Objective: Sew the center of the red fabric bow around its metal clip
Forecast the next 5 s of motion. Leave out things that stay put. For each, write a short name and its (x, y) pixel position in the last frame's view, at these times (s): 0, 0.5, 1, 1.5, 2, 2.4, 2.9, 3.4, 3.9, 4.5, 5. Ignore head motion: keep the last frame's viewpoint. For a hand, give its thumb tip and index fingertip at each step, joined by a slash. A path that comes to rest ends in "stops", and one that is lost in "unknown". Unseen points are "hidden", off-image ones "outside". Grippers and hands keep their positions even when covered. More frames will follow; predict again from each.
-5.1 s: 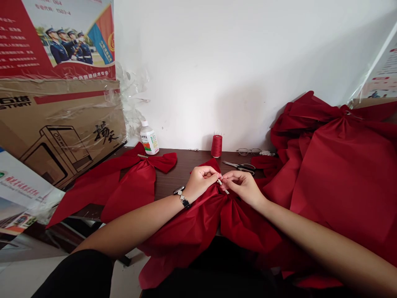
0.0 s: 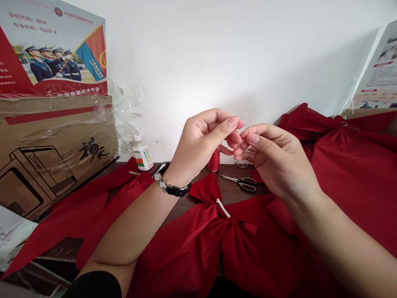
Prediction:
sewing needle: (249, 128) (248, 124) (256, 116) (255, 117) (253, 115) (234, 77) (220, 95) (219, 98) (219, 102) stops
strand of red thread: (239, 132) (221, 152) (246, 118) (249, 116) (249, 110) (228, 83) (206, 135) (206, 139) stops
left hand: (248, 121)/(243, 134) (243, 107)/(246, 120) (251, 103)/(253, 118) (256, 104)/(255, 121) (255, 105)/(252, 124) (230, 75)/(232, 87) (220, 86)/(220, 101) (220, 86)/(219, 102) (219, 87)/(220, 102) (219, 89)/(219, 103) (218, 91)/(217, 103)
right hand: (246, 136)/(242, 140) (247, 126)/(242, 130) (257, 127)/(249, 125) (258, 126)/(247, 124) (258, 126)/(243, 125) (232, 84)/(231, 93) (221, 100)/(217, 105) (220, 98)/(216, 105) (217, 99)/(214, 108) stops

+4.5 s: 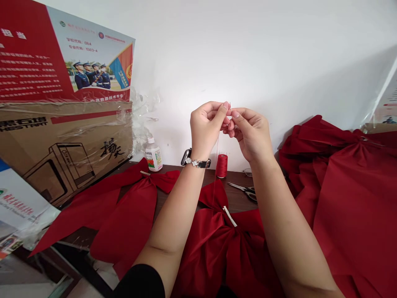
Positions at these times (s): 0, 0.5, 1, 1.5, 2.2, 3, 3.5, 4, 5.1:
sewing needle: (231, 110) (231, 110) (231, 110) (240, 113) (244, 113) (245, 112) (246, 112) (246, 112) (253, 109)
strand of red thread: (217, 146) (217, 146) (217, 146) (206, 159) (208, 160) (208, 160) (242, 109) (242, 110) (251, 108)
left hand: (233, 100)/(231, 113) (231, 101)/(230, 112) (230, 102)/(230, 111) (242, 113)/(236, 120) (252, 114)/(241, 121) (252, 113)/(243, 120) (252, 112)/(244, 119) (251, 112)/(243, 119) (257, 111)/(250, 117)
right hand: (231, 110)/(227, 115) (231, 109)/(227, 117) (229, 110)/(226, 116) (246, 112)/(237, 117) (250, 114)/(240, 121) (251, 112)/(241, 120) (253, 112)/(242, 120) (251, 113)/(242, 120) (260, 112)/(255, 119)

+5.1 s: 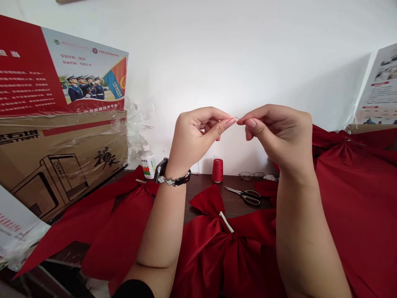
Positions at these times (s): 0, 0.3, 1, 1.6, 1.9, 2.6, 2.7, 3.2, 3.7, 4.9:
sewing needle: (238, 119) (239, 118) (237, 120) (241, 114) (242, 115) (244, 117) (243, 117) (265, 102) (264, 102) (246, 130)
strand of red thread: (236, 118) (236, 117) (237, 123) (242, 122) (240, 122) (207, 162) (206, 162) (243, 119) (241, 122) (233, 133)
left hand: (240, 122)/(236, 125) (240, 122)/(237, 125) (236, 120)/(234, 124) (248, 126)/(240, 129) (246, 127)/(239, 130) (233, 115)/(233, 123) (233, 113)/(233, 122) (242, 120)/(233, 131) (238, 128)/(233, 134) (235, 114)/(231, 127)
right hand: (244, 122)/(240, 128) (245, 123)/(242, 126) (245, 134)/(243, 136) (244, 119)/(240, 119) (241, 118)/(241, 122) (243, 119)/(242, 128) (240, 120)/(241, 129) (263, 106)/(257, 117) (260, 107)/(256, 116) (243, 137)/(242, 141)

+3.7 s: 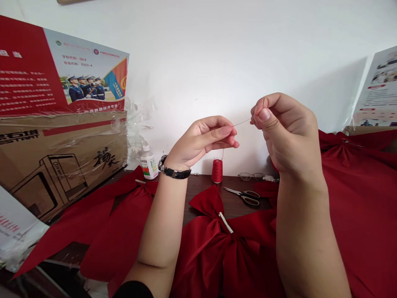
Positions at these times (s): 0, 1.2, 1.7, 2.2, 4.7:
sewing needle: (263, 104) (245, 131) (267, 113) (269, 114) hidden
strand of red thread: (241, 123) (232, 134) (241, 132) (244, 137) hidden
left hand: (237, 130)/(232, 135) (234, 116)/(231, 128) (235, 119)/(238, 132) (234, 116)/(245, 119) (228, 109)/(225, 124)
right hand: (258, 109)/(255, 118) (242, 138)/(241, 142) (263, 118)/(259, 126) (266, 118)/(261, 127) (260, 124)/(257, 127)

